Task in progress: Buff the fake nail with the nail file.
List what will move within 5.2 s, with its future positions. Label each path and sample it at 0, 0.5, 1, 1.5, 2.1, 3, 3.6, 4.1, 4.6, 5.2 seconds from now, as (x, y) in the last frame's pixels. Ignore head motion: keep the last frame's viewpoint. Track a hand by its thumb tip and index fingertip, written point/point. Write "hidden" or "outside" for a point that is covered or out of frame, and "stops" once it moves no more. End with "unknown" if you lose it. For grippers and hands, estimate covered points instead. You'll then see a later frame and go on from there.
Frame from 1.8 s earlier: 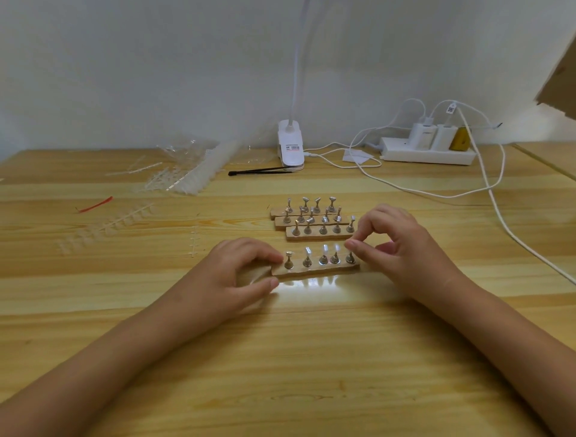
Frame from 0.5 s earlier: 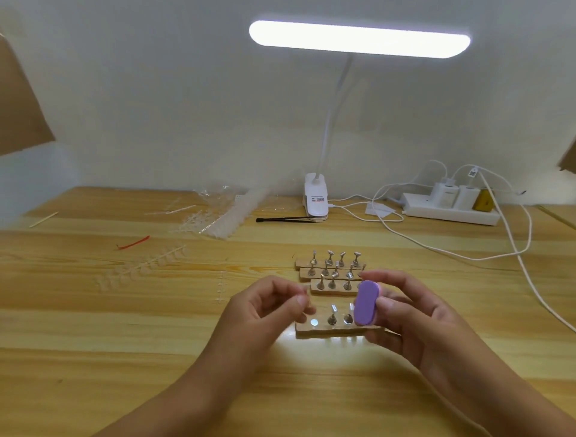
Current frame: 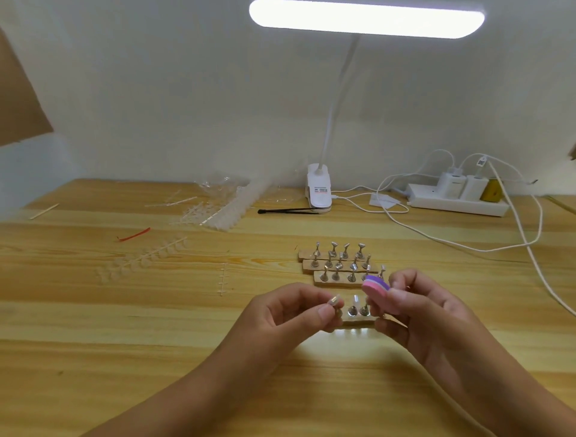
pink and purple nail buffer: (378, 292) (365, 309) (358, 318) (354, 322) (340, 338) (351, 322) (344, 327) (344, 340) (347, 335) (354, 325)
metal holder with clear fake nail: (336, 303) (340, 314) (335, 317) (335, 315) (335, 312) (332, 310) hidden hidden hidden hidden
left hand: (336, 308)/(343, 302) (344, 320)/(344, 299) (342, 319)/(337, 310) (336, 321)/(345, 300) (335, 320)/(341, 304) (333, 318)/(336, 305) (334, 316)/(345, 298) (336, 319)/(341, 305) (339, 318)/(347, 306) (341, 324)/(348, 311)
right hand: (393, 322)/(390, 298) (366, 328)/(361, 292) (349, 334)/(360, 306) (346, 340)/(354, 309) (349, 351)/(345, 318) (356, 338)/(353, 308) (350, 332)/(336, 303) (344, 342)/(343, 317) (358, 340)/(351, 315) (364, 330)/(348, 304)

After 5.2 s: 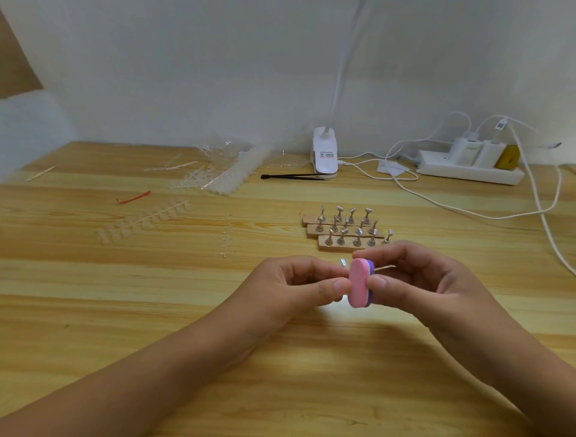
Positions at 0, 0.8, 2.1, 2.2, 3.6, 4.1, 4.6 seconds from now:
pink and purple nail buffer: (361, 283) (359, 282) (330, 317) (352, 283) (342, 291) (346, 289) (346, 288)
left hand: (348, 282)/(354, 272) (339, 274)/(346, 266) (342, 271)/(347, 261) (342, 270)/(347, 261) (335, 269)/(346, 260) (338, 274)/(343, 264) (342, 273)/(345, 266)
right hand: (371, 288)/(356, 263) (368, 289)/(364, 268) (342, 325)/(342, 302) (363, 295)/(363, 275) (356, 304)/(353, 278) (361, 299)/(359, 272) (360, 301)/(358, 273)

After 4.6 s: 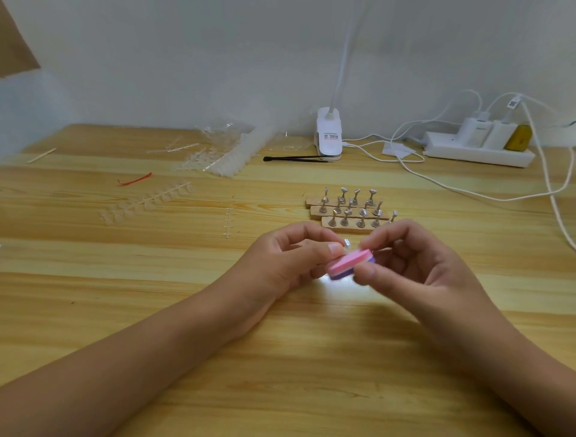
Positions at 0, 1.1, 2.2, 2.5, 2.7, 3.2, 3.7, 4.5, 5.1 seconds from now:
pink and purple nail buffer: (350, 264) (347, 268) (346, 265) (349, 260) (346, 263) (346, 266) (396, 221) (392, 225) (389, 227)
metal holder with clear fake nail: (343, 251) (342, 255) (341, 255) (341, 253) (341, 254) (342, 257) (299, 206) (328, 233) (321, 253)
left hand: (347, 250)/(349, 244) (341, 254)/(326, 246) (345, 255)/(317, 249) (340, 253)/(314, 248) (339, 254)/(312, 245) (346, 256)/(310, 244) (283, 197)/(296, 195) (330, 234)/(324, 235) (322, 239)/(321, 248)
right hand: (365, 276)/(363, 250) (361, 275)/(359, 247) (361, 272)/(360, 245) (364, 270)/(363, 244) (365, 272)/(362, 246) (359, 276)/(361, 251) (422, 224)/(414, 201) (419, 228)/(401, 206) (411, 231)/(403, 208)

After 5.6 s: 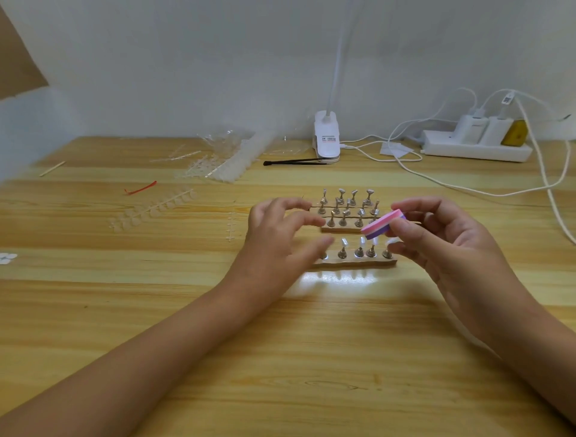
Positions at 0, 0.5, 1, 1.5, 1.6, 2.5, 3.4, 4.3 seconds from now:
pink and purple nail buffer: (383, 224) (379, 227) (382, 224) (375, 230) (374, 230) (369, 241) (362, 244) (358, 315)
metal holder with clear fake nail: (343, 250) (345, 257) (340, 254) (339, 255) (339, 255) (344, 228) (337, 239) (342, 234)
left hand: (330, 236)/(327, 224) (344, 254)/(337, 250) (339, 256)/(332, 250) (337, 250)/(332, 251) (337, 252)/(332, 251) (341, 238)/(347, 210) (346, 247)/(339, 236) (340, 243)/(348, 227)
right hand: (403, 226)/(393, 206) (396, 229)/(390, 208) (398, 226)/(393, 207) (393, 232)/(384, 212) (391, 231)/(384, 212) (395, 244)/(373, 212) (375, 253)/(367, 226) (373, 250)/(369, 244)

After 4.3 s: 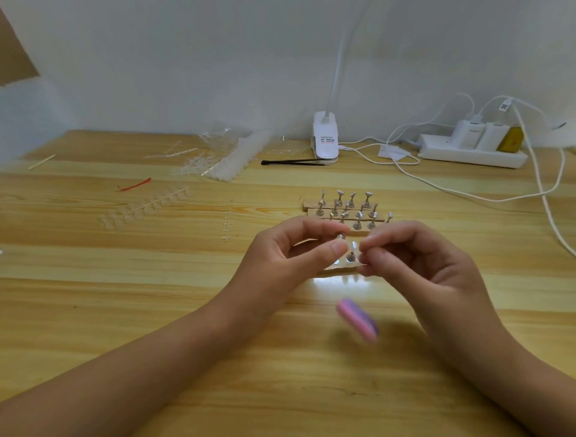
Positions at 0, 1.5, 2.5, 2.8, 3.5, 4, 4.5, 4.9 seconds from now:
pink and purple nail buffer: (358, 320) (376, 235) (369, 250) (369, 251) (362, 260) (353, 268) (361, 263) (359, 266)
metal holder with clear fake nail: (343, 237) (342, 245) (343, 240) (346, 244) (344, 242) (345, 241) (348, 247) (346, 250)
left hand: (341, 246)/(349, 230) (346, 255)/(350, 237) (347, 255)/(352, 233) (346, 252)/(349, 239) (349, 254)/(352, 238) (345, 254)/(351, 231) (346, 259)/(355, 237) (348, 262)/(357, 239)
right hand: (375, 253)/(370, 248) (396, 244)/(383, 222) (378, 259)/(374, 234) (371, 253)/(373, 236) (368, 266)/(374, 242) (362, 271)/(356, 247) (376, 262)/(362, 238) (369, 265)/(366, 244)

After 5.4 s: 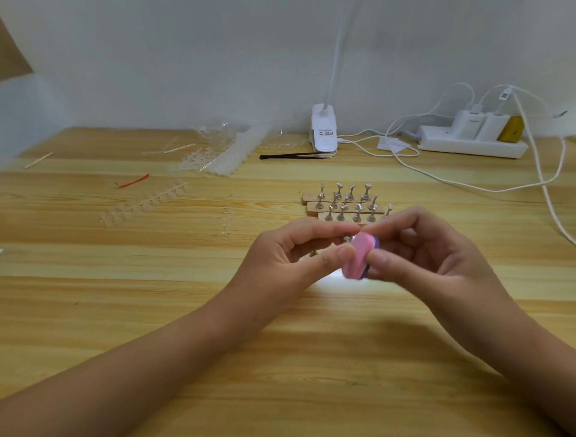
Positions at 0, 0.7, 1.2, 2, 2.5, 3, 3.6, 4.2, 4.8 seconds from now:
pink and purple nail buffer: (360, 256) (363, 243) (369, 240) (412, 203) (400, 210) (400, 209) (399, 211) (397, 212) (382, 229)
wooden nail stand base: (347, 261) (347, 261) (347, 261) (347, 261) (347, 261) (347, 261) (363, 256) (365, 257) (342, 264)
metal holder with clear fake nail: hidden hidden hidden (354, 245) (354, 245) (354, 245) (353, 250) (355, 248) (340, 223)
left hand: (345, 252)/(352, 229) (342, 242)/(348, 224) (341, 243)/(349, 226) (346, 245)/(353, 223) (346, 235)/(341, 235) (361, 244)/(345, 215) (350, 249)/(343, 246) (351, 245)/(346, 247) (328, 225)/(344, 216)
right hand: (374, 258)/(368, 239) (368, 253)/(381, 229) (374, 245)/(387, 227) (438, 210)/(450, 191) (425, 212)/(421, 194) (427, 212)/(423, 194) (419, 211)/(413, 194) (417, 212)/(412, 195) (415, 230)/(390, 207)

